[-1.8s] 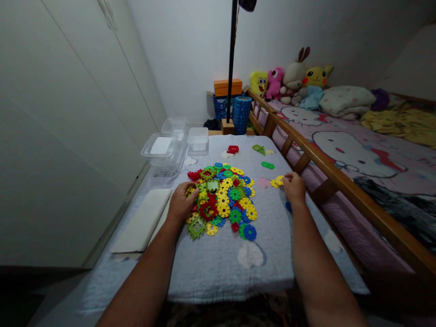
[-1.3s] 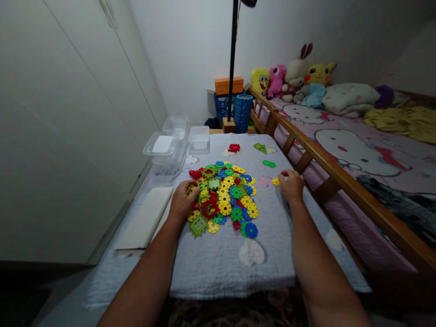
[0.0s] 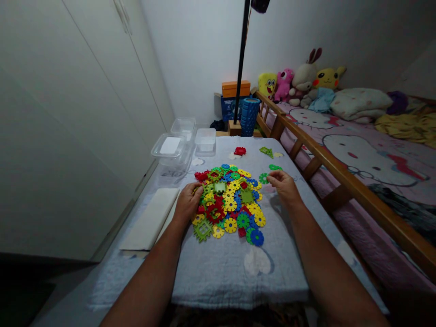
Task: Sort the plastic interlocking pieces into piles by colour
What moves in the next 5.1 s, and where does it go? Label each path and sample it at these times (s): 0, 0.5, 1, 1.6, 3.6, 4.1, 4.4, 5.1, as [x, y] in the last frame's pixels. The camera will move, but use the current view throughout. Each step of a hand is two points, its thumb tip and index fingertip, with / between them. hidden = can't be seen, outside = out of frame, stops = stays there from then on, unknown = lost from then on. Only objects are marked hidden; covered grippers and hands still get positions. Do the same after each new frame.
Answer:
green snowflake disc: [264, 178] [284, 167] [279, 169] stops
lime green square piece: [247, 195] [247, 195] [247, 195] [246, 195] [272, 152] stops
right hand: [266, 177]/[270, 177] [285, 169]/[287, 166] [285, 170]/[283, 166] [252, 193]/[249, 190] [272, 159]/[270, 157] [271, 158]/[269, 157] [272, 171]/[274, 164] [248, 184]/[245, 179]

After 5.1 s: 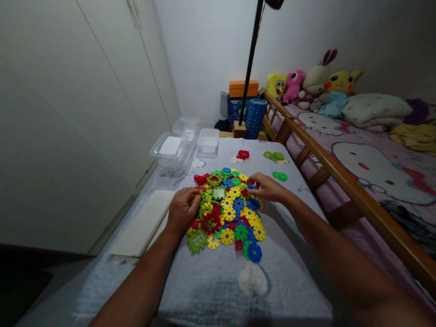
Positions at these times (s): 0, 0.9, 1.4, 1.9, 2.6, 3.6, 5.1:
small red piece: [245, 193] [250, 160] [236, 157] stops
yellow snowflake disc: hidden hidden [248, 181] [247, 180] [289, 192] [286, 196] [289, 198]
blue snowflake disc: [253, 204] [253, 204] [253, 204] [253, 204] [253, 204] [253, 204] [304, 224]
right hand: [249, 191]/[246, 185] [250, 164]/[250, 161] [251, 168]/[249, 164] [251, 182]/[246, 177] [293, 188]/[290, 189] [288, 196]/[286, 194] [304, 228]/[298, 216]

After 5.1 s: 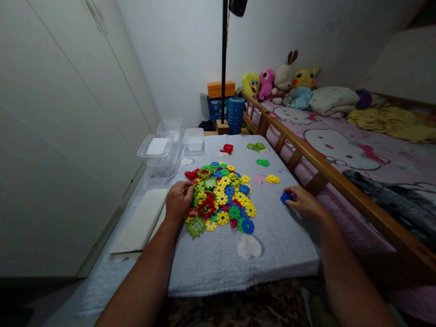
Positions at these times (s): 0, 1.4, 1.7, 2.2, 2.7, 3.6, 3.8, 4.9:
blue snowflake disc: hidden [247, 188] [247, 188] [285, 196] [286, 198] [282, 198] stops
blue snowflake disc: hidden hidden hidden [246, 189] [246, 189] [246, 189] [246, 189] [289, 199]
right hand: [287, 201]/[281, 193] [244, 191]/[245, 188] [246, 191]/[243, 185] [285, 200]/[279, 192] [283, 204]/[280, 197] [280, 202]/[276, 194] [263, 196]/[260, 188] [294, 197]/[291, 197]

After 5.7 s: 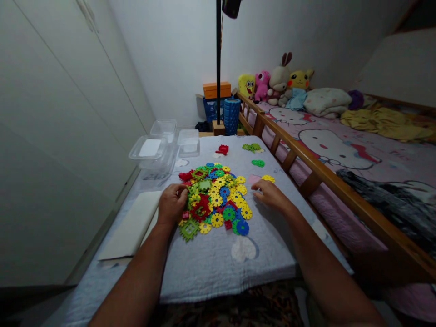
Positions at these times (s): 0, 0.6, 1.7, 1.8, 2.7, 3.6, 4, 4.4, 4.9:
yellow snowflake disc: [240, 181] [240, 181] [240, 181] [240, 181] [261, 178] [261, 178] [265, 179] hidden hidden
yellow snowflake disc: [242, 190] [253, 183] [273, 178] stops
yellow snowflake disc: hidden [242, 190] [242, 190] [242, 190] [242, 190] [242, 190] [242, 189] [251, 184] [262, 179]
right hand: [254, 193]/[250, 191] [256, 182]/[255, 183] [251, 180]/[247, 177] [245, 182]/[240, 176] [265, 175]/[262, 174] [262, 179]/[260, 178] [242, 191]/[240, 186] [255, 182]/[255, 183] [268, 180]/[266, 179]

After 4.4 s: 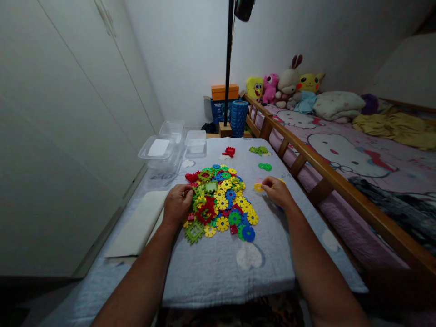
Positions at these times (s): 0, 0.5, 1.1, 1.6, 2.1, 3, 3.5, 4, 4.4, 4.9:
yellow snowflake disc: [258, 188] [269, 184] [269, 184] [269, 185] [269, 185] hidden hidden hidden hidden hidden
small lime green piece: hidden hidden hidden hidden [242, 188] [261, 151] [259, 150] [259, 151] [263, 149] [263, 149]
right hand: [262, 186]/[262, 188] [275, 185]/[273, 183] [256, 186]/[252, 185] [243, 189]/[239, 188] [245, 190]/[240, 189] [263, 156]/[259, 154] [262, 151]/[259, 149] [258, 156]/[254, 154] [255, 158]/[252, 153] [239, 174]/[236, 173]

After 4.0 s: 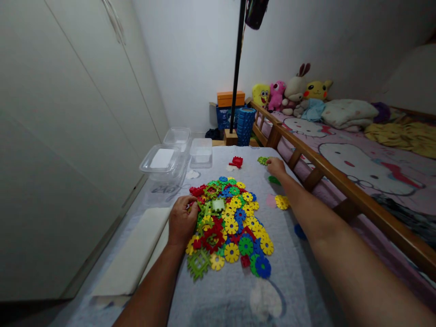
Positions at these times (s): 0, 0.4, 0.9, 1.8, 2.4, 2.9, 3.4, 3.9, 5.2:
yellow snowflake disc: [247, 196] [247, 196] [247, 196] [285, 193] [283, 202] stops
blue snowflake disc: [253, 197] [253, 197] [253, 197] [253, 197] [253, 197] [253, 197] [257, 197] [303, 213] [302, 228]
right hand: [267, 167]/[264, 164] [264, 170]/[261, 164] [249, 188]/[245, 187] [285, 192]/[285, 190] [290, 202]/[287, 201] [274, 201]/[271, 201] [262, 198]/[257, 197] [307, 210]/[300, 211] [292, 230]/[284, 219]

